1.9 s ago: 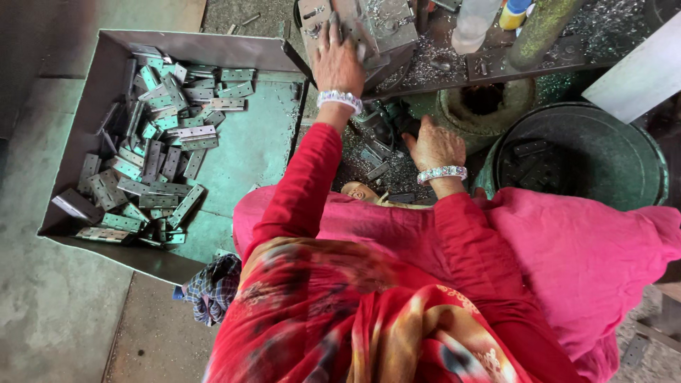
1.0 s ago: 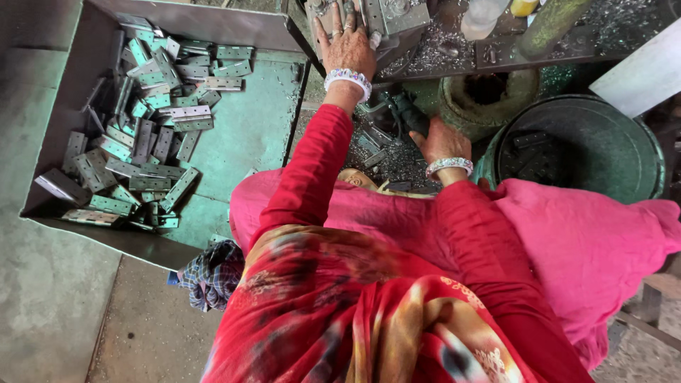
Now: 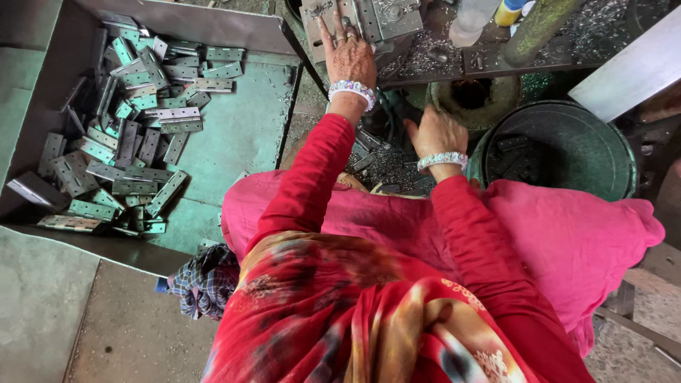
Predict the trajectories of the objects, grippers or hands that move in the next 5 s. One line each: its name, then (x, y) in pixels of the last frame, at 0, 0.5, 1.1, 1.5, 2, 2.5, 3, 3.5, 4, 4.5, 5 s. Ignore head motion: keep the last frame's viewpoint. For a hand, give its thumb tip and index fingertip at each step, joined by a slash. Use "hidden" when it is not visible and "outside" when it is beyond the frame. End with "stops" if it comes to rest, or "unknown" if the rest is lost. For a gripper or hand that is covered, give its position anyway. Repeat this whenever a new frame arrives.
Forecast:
steel hinge: (355, 19) (355, 9) outside (348, 2) (349, 2) (348, 6) outside hidden hidden hidden hidden
steel hinge: (167, 193) (167, 193) (167, 193) (167, 193) (167, 193) (167, 193) (167, 193) (167, 193) (167, 193) (171, 170) (193, 156)
left hand: (368, 47)/(356, 31) (374, 29)/(359, 17) (364, 19)/outside (356, 21)/(351, 9) (354, 21)/(348, 3) (356, 19)/(351, 3) (356, 15)/outside (231, 115)/(218, 105) (208, 132)/(196, 137) (172, 170)/(158, 173) (193, 169)/(198, 172)
right hand: (407, 129)/(428, 125) (407, 122)/(431, 118) (409, 127)/(431, 123) (409, 119)/(434, 114) (409, 125)/(432, 118) (408, 126)/(431, 122) (411, 130)/(433, 122) (410, 120)/(430, 108) (409, 123)/(426, 110) (408, 122)/(425, 110) (403, 126)/(424, 116)

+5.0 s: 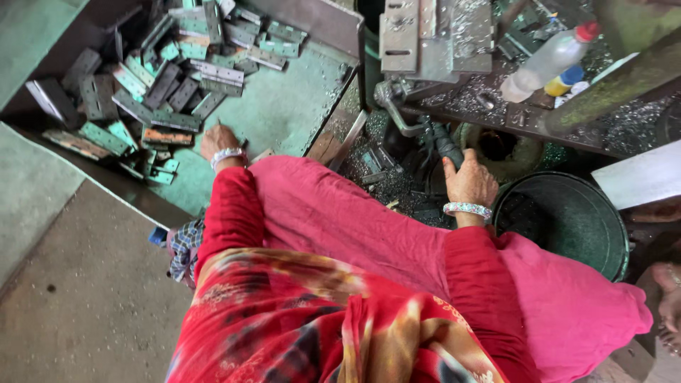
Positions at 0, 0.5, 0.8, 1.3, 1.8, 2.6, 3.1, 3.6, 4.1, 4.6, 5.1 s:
steel hinge: (229, 117) (262, 111) (408, 98) (460, 127) (454, 133) (432, 60) (435, 60) (438, 34) (426, 49) (434, 38) (435, 38)
left hand: (220, 129)/(222, 134) (267, 121)/(257, 120) (388, 111)/(398, 93) (454, 139)/(453, 131) (436, 122)/(438, 110) (427, 84)/(422, 72) (444, 77)/(430, 60) (440, 60)/(428, 44) (432, 75)/(419, 67) (428, 71)/(424, 56) (423, 72)/(423, 59)
right hand: (445, 160)/(465, 156) (448, 161)/(468, 153) (456, 158)/(480, 138) (449, 153)/(473, 134) (468, 148)/(468, 132) (442, 166)/(462, 154) (443, 163)/(464, 152) (436, 166)/(457, 164) stops

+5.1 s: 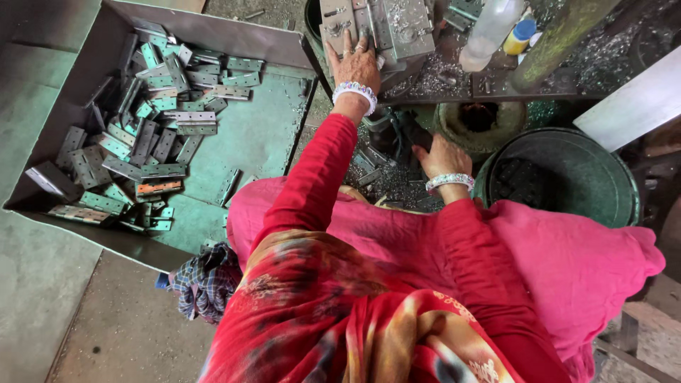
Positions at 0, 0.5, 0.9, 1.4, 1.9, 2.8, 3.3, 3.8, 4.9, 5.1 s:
left hand: (371, 63)/(369, 49) (373, 49)/(367, 39) (372, 53)/(370, 42) (375, 51)/(369, 39) (373, 53)/(367, 39) (369, 46)/(366, 29) (373, 45)/(369, 25) unknown

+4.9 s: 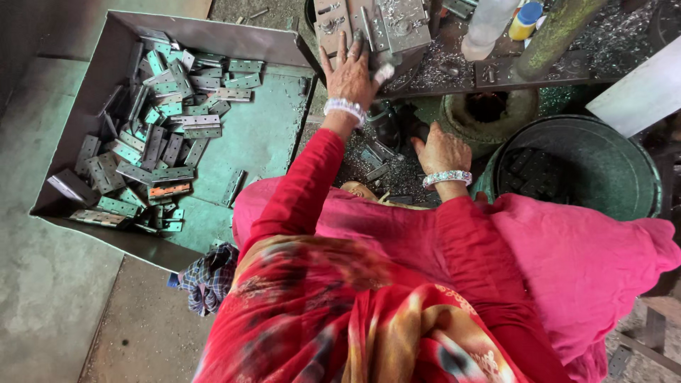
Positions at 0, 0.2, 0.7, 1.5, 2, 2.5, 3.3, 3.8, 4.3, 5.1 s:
steel hinge: (367, 29) (369, 35) (382, 66) (373, 54) (362, 34) (366, 36) (361, 26) (363, 24) (360, 24) (263, 104)
left hand: (384, 73)/(362, 50) (386, 75)/(363, 46) (361, 86)/(358, 63) (382, 75)/(370, 65) (365, 56)/(358, 45) (368, 69)/(367, 54) (367, 43)/(360, 27) (367, 43)/(361, 26) (367, 45)/(359, 29) (279, 118)/(271, 98)

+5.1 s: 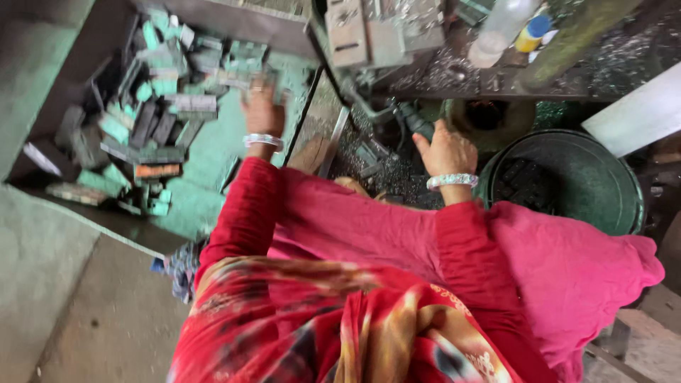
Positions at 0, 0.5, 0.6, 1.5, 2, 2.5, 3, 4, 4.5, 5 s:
steel hinge: (266, 85) (254, 97) (251, 100) (232, 119) stops
rusty steel hinge: hidden hidden hidden hidden hidden hidden hidden hidden (246, 158) (263, 157)
left hand: (279, 101)/(273, 80) (234, 110)/(218, 117) (238, 108)/(219, 116) (218, 125)/(213, 133) (239, 126)/(219, 138) (242, 134)/(225, 138) (244, 165)/(247, 147) (250, 163)/(230, 138) (244, 163)/(243, 150) (253, 169)/(246, 143)
right hand: (417, 138)/(439, 133) (409, 130)/(428, 121) (414, 130)/(433, 121) (414, 131)/(434, 123) (415, 129)/(436, 121) (415, 130)/(435, 122) stops

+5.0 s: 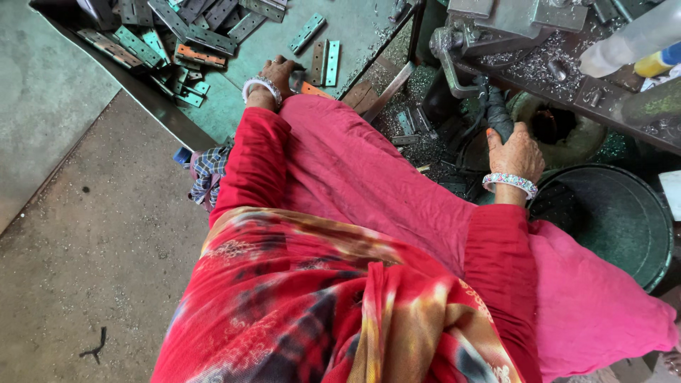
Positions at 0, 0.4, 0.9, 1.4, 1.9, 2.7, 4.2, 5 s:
black-wrapped drill press lever handle: (498, 114) (497, 115) (497, 115) (497, 116) (496, 116) (493, 118) (481, 92) (484, 122)
rusty steel hinge: (312, 89) (315, 92) (318, 90) (312, 87) (312, 85) (316, 69) (492, 96) (518, 6)
left hand: (297, 98)/(300, 67) (298, 98)/(303, 71) (300, 98)/(305, 73) (306, 97)/(301, 81) (302, 98)/(302, 81) (304, 80)/(301, 71) (476, 113)/(474, 90) (505, 18)/outside
right hand: (488, 131)/(513, 133) (488, 132)/(512, 135) (487, 133)/(512, 134) (487, 134)/(514, 136) (487, 134)/(512, 135) (484, 136)/(509, 139) (493, 132)/(489, 112) (478, 143)/(508, 125)

